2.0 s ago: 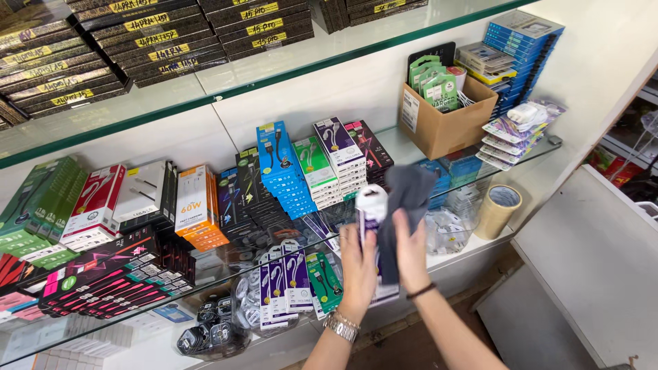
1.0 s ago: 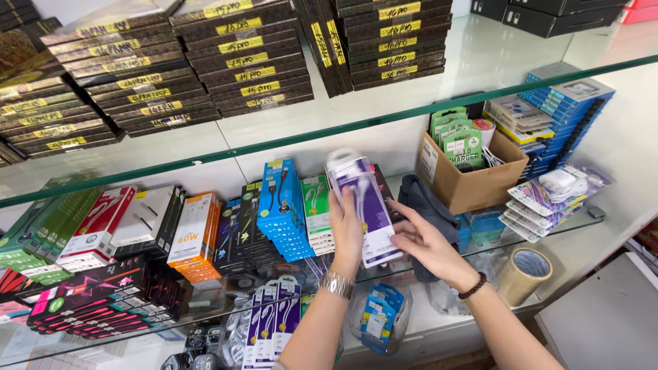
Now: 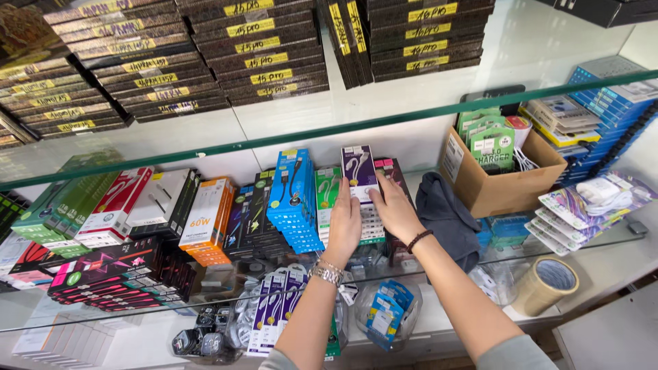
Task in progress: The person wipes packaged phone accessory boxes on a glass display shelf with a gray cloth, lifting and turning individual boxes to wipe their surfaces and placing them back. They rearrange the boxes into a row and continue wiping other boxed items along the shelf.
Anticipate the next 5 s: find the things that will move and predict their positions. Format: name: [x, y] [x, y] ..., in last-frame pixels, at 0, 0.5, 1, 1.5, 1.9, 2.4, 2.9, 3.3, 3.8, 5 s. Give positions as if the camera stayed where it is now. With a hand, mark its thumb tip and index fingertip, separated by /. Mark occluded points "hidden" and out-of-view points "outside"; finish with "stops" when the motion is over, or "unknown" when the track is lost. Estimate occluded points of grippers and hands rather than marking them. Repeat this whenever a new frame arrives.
gray cloth: [445, 218] [422, 229] [421, 301] [385, 327] [387, 337] [403, 317] [364, 332] [346, 274] [461, 210] [446, 217]
purple and white cable box: hidden [325, 262] [334, 264] [359, 290] [376, 339] [385, 321] [334, 275] [312, 247] [359, 219] [365, 165]
left hand: [357, 195]/[345, 175] [349, 278]/[352, 272] [353, 272]/[341, 277] [364, 314]/[358, 315] [378, 352]/[375, 345] [395, 322]/[396, 288] [324, 249]/[333, 233] [308, 245]/[313, 226] [341, 194]/[338, 182] [337, 267]/[340, 270]
right hand: [365, 188]/[374, 166] [423, 229]/[434, 215] [440, 292]/[486, 278] [399, 317]/[408, 303] [386, 319]/[404, 301] [409, 285]/[422, 267] [363, 307]/[377, 280] [348, 309]/[356, 267] [414, 219]/[424, 189] [442, 239]/[457, 219]

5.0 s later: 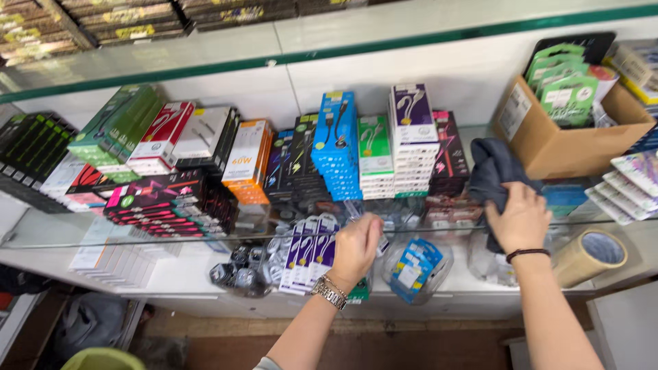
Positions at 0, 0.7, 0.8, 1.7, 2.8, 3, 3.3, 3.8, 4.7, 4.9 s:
gray cloth: [496, 180] [431, 270] [425, 279] [442, 251] [451, 255] [506, 175] [500, 185] stops
green cable box: [359, 290] [352, 263] [355, 266] [398, 314] [391, 201] [406, 173] [421, 102] [412, 111] [420, 108] [420, 108]
left hand: [375, 220]/[377, 224] [380, 279]/[335, 242] [380, 271]/[337, 251] [411, 297]/[412, 286] [372, 178]/[380, 166] [386, 143]/[373, 124] [400, 81]/[387, 75] [409, 115]/[388, 93] [316, 142]/[307, 128] [304, 168]/[289, 149]
right hand: [486, 203]/[506, 183] [427, 276]/[445, 254] [422, 286]/[433, 264] [436, 249]/[454, 240] [446, 249]/[457, 227] [495, 170]/[541, 148] [430, 128]/[437, 95] [416, 121]/[414, 103] [363, 147]/[369, 137] [375, 156]/[382, 139]

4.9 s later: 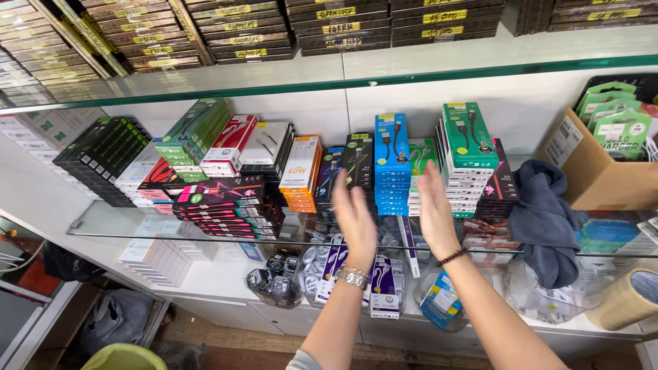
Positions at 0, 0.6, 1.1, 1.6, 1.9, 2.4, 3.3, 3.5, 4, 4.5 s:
gray cloth: [545, 221] [545, 221] [553, 221] [466, 271] [488, 258] [502, 293] [574, 218] [544, 229] [509, 255] [426, 240]
black and pink cable box: [220, 191] [218, 199] [384, 234] [451, 249] [471, 262] [482, 220] [499, 165] [505, 165] stops
left hand: [356, 184]/[341, 166] [225, 189]/[204, 197] [386, 228]/[378, 212] [443, 239]/[464, 240] [473, 268]/[467, 247] [456, 201]/[446, 190] [470, 167]/[468, 147] [475, 166]/[470, 143] [322, 212]/[302, 208] [234, 192]/[219, 206]
right hand: [424, 178]/[427, 163] [440, 181]/[430, 182] [528, 227]/[571, 204] [460, 245]/[494, 228] [514, 231]/[520, 225] [502, 277]/[534, 262] [486, 176]/[503, 153] [538, 196]/[558, 182] [501, 250]/[530, 244] [424, 233]/[441, 220]

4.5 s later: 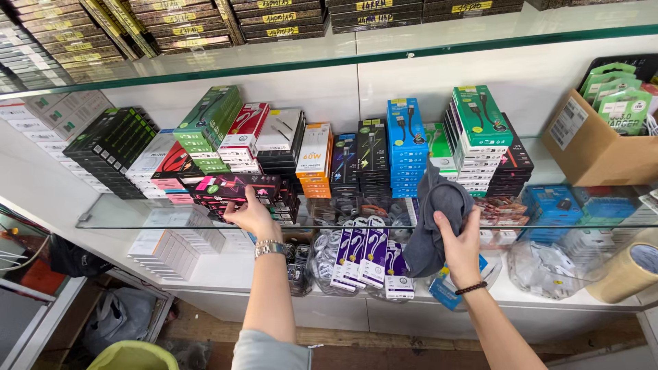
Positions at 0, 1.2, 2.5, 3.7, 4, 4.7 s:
gray cloth: [437, 221] [468, 220] [542, 214] [396, 205] [391, 193] [474, 201]
black and pink cable box: [234, 189] [448, 198] [522, 137] stops
black and pink cable box: hidden [244, 190] [244, 190] [269, 193] [382, 244] [450, 205]
left hand: [246, 179]/[230, 195] [436, 218]/[429, 204] [478, 160]/[480, 134] [277, 192]/[260, 195] [366, 203]/[386, 195] [442, 213]/[432, 195]
right hand: [435, 214]/[451, 201] [465, 205]/[472, 195] [531, 153]/[540, 139] [400, 216]/[417, 185] [381, 219]/[406, 187] [473, 195]/[474, 181]

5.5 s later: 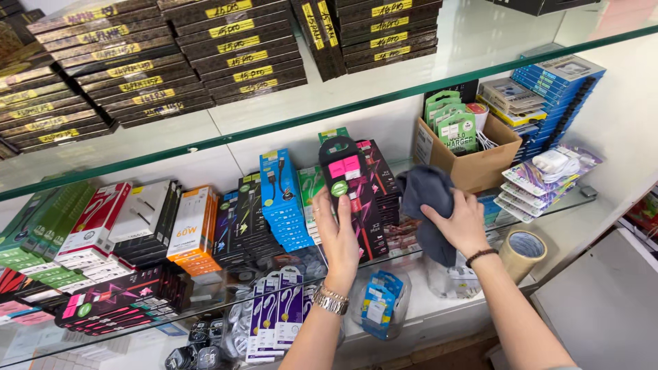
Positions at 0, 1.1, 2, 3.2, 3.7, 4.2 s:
gray cloth: [428, 206] [429, 218] [402, 318] [419, 292] [397, 303] [439, 220]
black and pink cable box: [353, 202] [375, 164] stops
purple and white cable box: [339, 284] [339, 284] [330, 266] [394, 313] [356, 245] [328, 196]
left hand: [343, 198]/[335, 186] [341, 200]/[333, 177] [344, 253]/[318, 254] [390, 326]/[390, 299] [350, 247]/[346, 237] [323, 189]/[296, 172]
right hand: [426, 204]/[447, 185] [420, 229]/[432, 211] [414, 311]/[411, 297] [410, 277]/[423, 258] [382, 295]/[402, 268] [390, 209]/[406, 167]

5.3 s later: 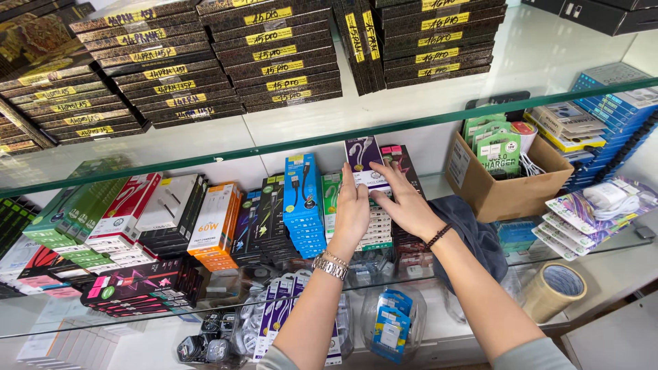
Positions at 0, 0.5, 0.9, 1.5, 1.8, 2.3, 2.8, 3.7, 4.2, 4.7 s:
gray cloth: [471, 236] [454, 240] [434, 302] [379, 352] [356, 362] [418, 324] [399, 336] [457, 256] [457, 256] [439, 240]
purple and white cable box: [366, 164] [364, 178] [364, 178] [364, 178] [364, 178] [364, 178] [364, 178] [364, 178] hidden hidden
purple and white cable box: [299, 296] [299, 296] [299, 296] [309, 306] [346, 337] [393, 331] [367, 251] [362, 144] [366, 159] [367, 153]
left hand: [362, 182]/[344, 162] [327, 230]/[330, 205] [341, 304]/[331, 294] [321, 314]/[308, 301] [344, 311]/[373, 313] [392, 337]/[383, 325] [359, 277]/[358, 258] [347, 128]/[350, 121] [355, 154]/[343, 138] [332, 210]/[332, 193]
right hand: [372, 195]/[371, 164] [438, 241]/[454, 216] [442, 286]/[456, 272] [394, 328]/[398, 316] [359, 336]/[379, 306] [431, 292]/[447, 270] [398, 300]/[425, 273] [376, 169]/[378, 145] [369, 168]/[382, 143] [425, 230]/[433, 205]

